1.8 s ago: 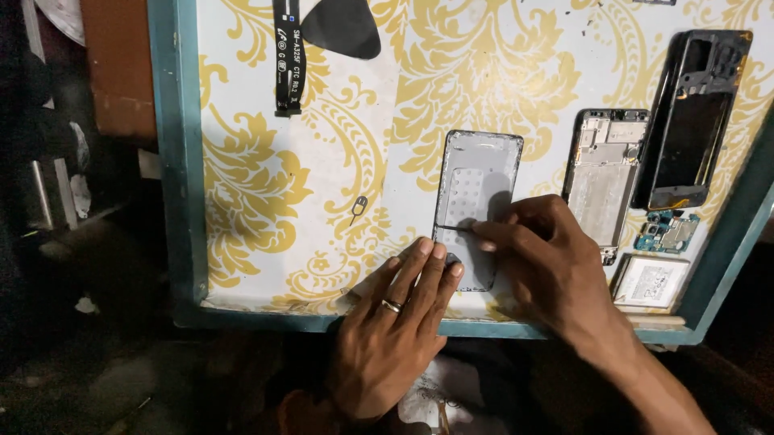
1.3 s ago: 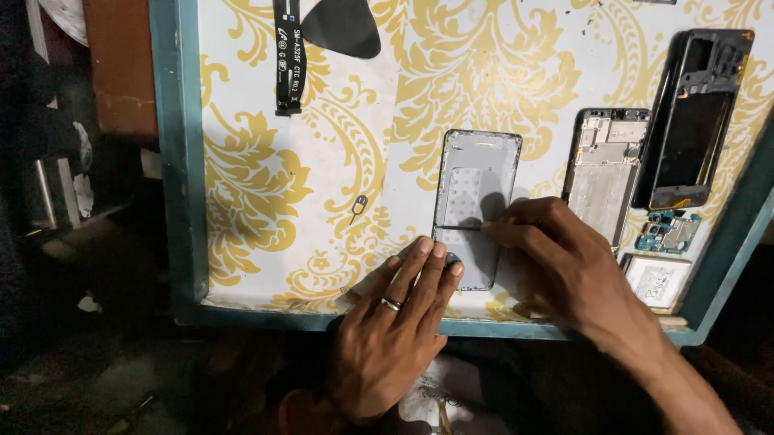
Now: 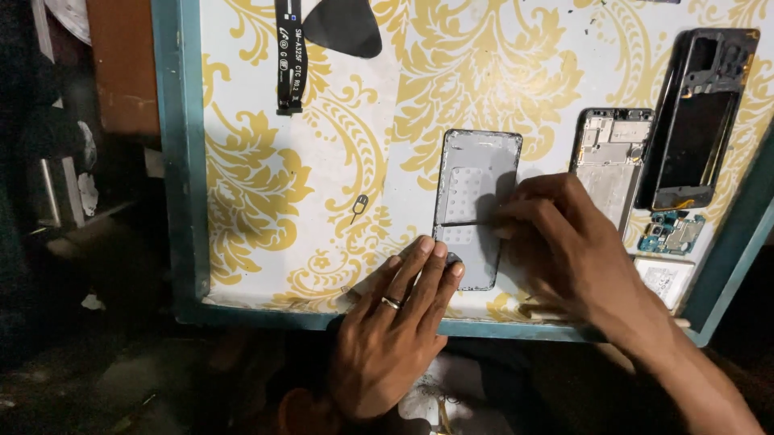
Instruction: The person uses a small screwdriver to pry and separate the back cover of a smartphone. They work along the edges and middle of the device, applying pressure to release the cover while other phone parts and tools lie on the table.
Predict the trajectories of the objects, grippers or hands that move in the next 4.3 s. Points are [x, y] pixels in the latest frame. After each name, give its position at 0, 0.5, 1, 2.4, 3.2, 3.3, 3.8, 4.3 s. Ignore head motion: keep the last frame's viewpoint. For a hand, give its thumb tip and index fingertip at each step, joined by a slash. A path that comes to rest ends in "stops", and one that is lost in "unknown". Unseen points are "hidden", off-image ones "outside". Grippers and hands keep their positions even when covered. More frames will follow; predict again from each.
small screwdriver with yellow-green handle: [490, 222] [490, 225] [490, 224] [492, 215] [494, 216] [495, 212] [496, 208] [495, 204]
right hand: [508, 272]/[506, 205] [512, 243]/[508, 221] [505, 247]/[506, 214] [514, 225]/[518, 214] [515, 232]/[520, 202] [504, 223]/[513, 202] [533, 210]/[527, 197] [534, 223]/[533, 194]

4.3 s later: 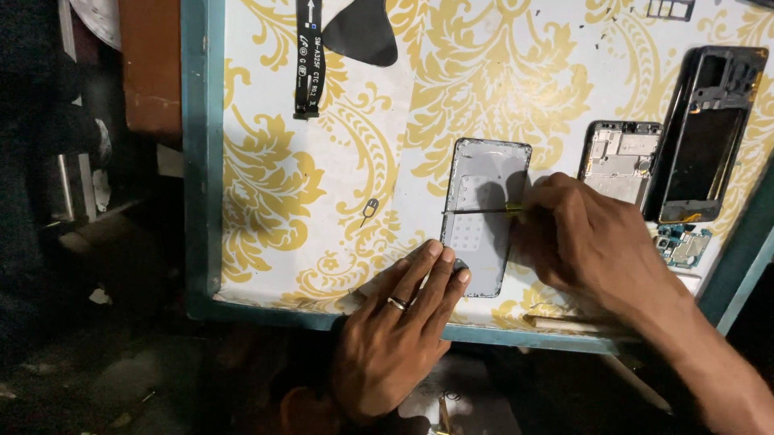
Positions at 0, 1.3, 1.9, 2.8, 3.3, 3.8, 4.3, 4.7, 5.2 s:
small screwdriver with yellow-green handle: [504, 210] [507, 213] [513, 206] [516, 202] [518, 198] [521, 194] [521, 192] [522, 184] [523, 182]
left hand: [445, 315]/[465, 272] [449, 340]/[475, 269] [451, 345]/[475, 267] [453, 342]/[482, 265] stops
right hand: [542, 230]/[543, 201] [549, 233]/[531, 205] [506, 240]/[531, 191] [537, 207]/[534, 192] [552, 211]/[538, 184] [554, 201]/[539, 183] [569, 176]/[527, 187] [545, 211]/[557, 166] [568, 183]/[544, 165]

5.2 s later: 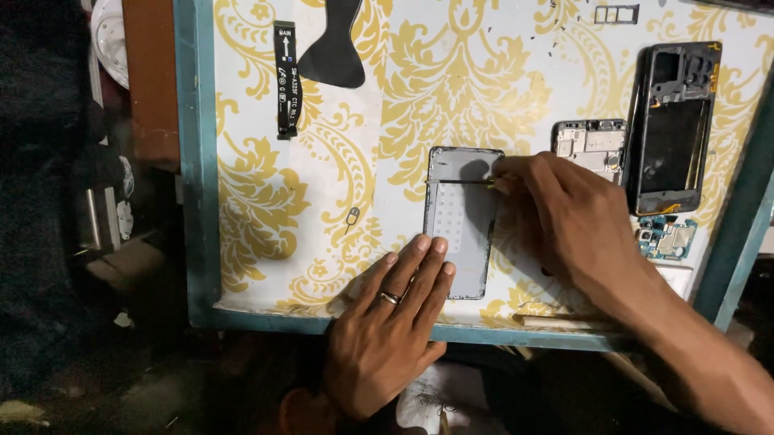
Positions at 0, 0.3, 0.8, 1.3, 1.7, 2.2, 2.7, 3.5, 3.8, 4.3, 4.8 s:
small screwdriver with yellow-green handle: [489, 182] [489, 183] [491, 184] [492, 179] [493, 177] [505, 180] [498, 176] [498, 183] [496, 178] [491, 187] [489, 188]
left hand: [440, 341]/[454, 264] [440, 339]/[453, 264] [441, 342]/[455, 264] [442, 340]/[456, 264] [441, 341]/[456, 265] [463, 318]/[456, 261] [488, 260]/[491, 251] [486, 258]/[484, 242] [477, 257]/[480, 238] [464, 275]/[465, 253] [461, 277]/[460, 259]
right hand: [529, 180]/[507, 165] [527, 188]/[521, 174] [534, 170]/[502, 183] [531, 187]/[515, 168] [525, 186]/[511, 170] [532, 190]/[506, 175] [514, 195]/[502, 163] [507, 206]/[509, 171] [510, 188]/[508, 172] [515, 204]/[505, 173] [497, 212]/[505, 179]

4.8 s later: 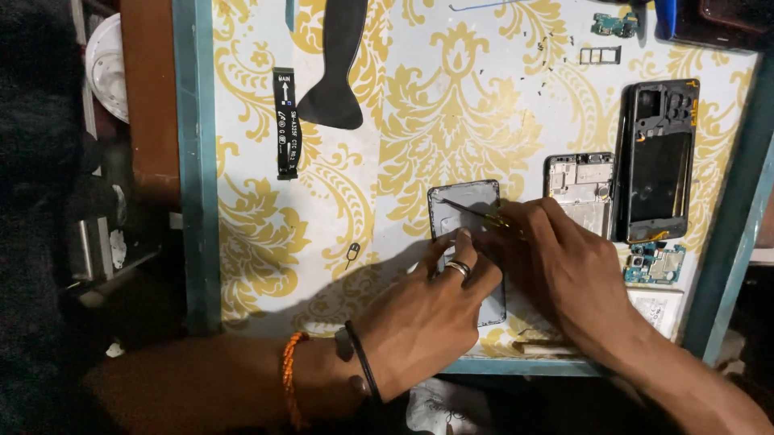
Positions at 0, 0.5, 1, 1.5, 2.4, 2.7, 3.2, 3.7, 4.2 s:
small screwdriver with yellow-green handle: [491, 219] [482, 227] [478, 227] [461, 213] [442, 231] [442, 231] [439, 229] [442, 224] [442, 222]
grey smartphone back cover: [468, 254] [470, 254] [470, 252] [460, 237] [456, 219] stops
left hand: [467, 307]/[465, 288] [467, 308]/[469, 281] [475, 304]/[477, 270] [462, 300]/[465, 259] [473, 311]/[456, 279] [479, 306]/[457, 264] [446, 295]/[460, 249] [438, 296]/[449, 273] [435, 296]/[447, 278]
right hand: [500, 242]/[507, 210] [500, 246]/[502, 220] [506, 268]/[499, 228] [495, 231]/[478, 204] [481, 248]/[471, 222] [492, 279]/[481, 233] [470, 242]/[474, 232] [489, 248]/[480, 219] [488, 242]/[485, 225]

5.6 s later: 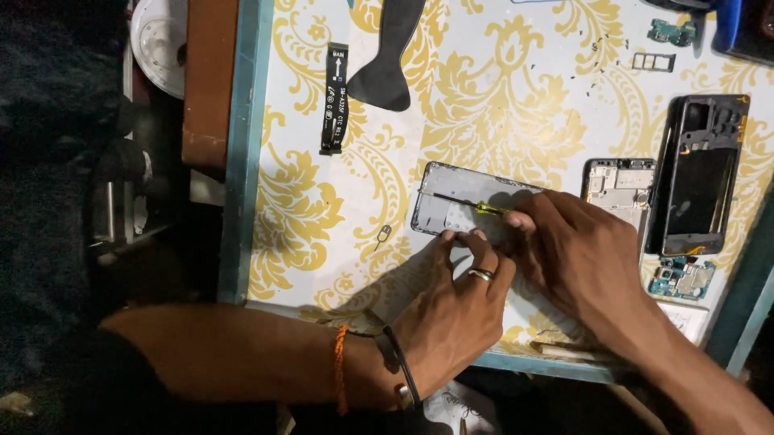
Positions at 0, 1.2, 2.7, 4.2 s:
left hand: [472, 289]/[479, 269] [478, 290]/[483, 261] [477, 290]/[481, 267] [506, 284]/[510, 239]
right hand: [523, 219]/[528, 219] [514, 211]/[530, 225] [519, 219]/[524, 201] [518, 219]/[511, 181]

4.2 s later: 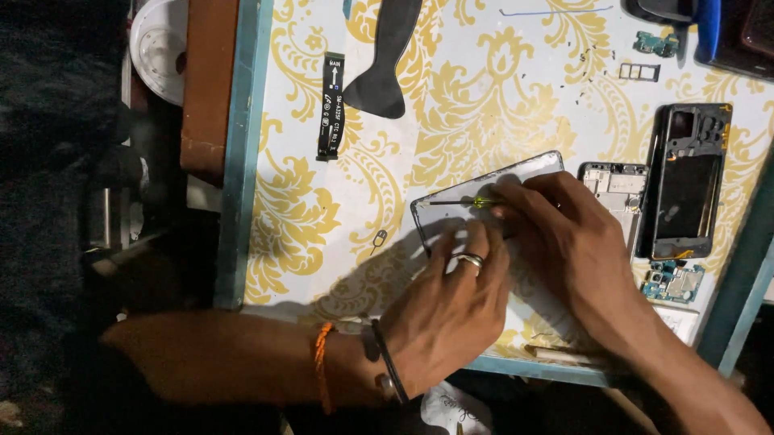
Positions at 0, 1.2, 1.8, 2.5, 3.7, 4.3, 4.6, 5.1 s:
small screwdriver with yellow-green handle: [480, 203] [487, 207] [489, 206] [498, 206] [495, 221] [500, 218] stops
grey smartphone back cover: [493, 207] [488, 157] [486, 144] [510, 156] [504, 149] [497, 154] stops
left hand: [495, 284]/[499, 239] [496, 295]/[509, 247] [491, 299]/[511, 254] [513, 283]/[515, 239] [501, 252]/[501, 227] [459, 166]/[511, 119] stops
right hand: [507, 221]/[500, 183] [547, 218]/[525, 197] [541, 220]/[526, 191] [522, 227]/[522, 214] [529, 267]/[507, 225] [536, 236]/[515, 209] [543, 231]/[528, 216] [549, 239]/[528, 214]

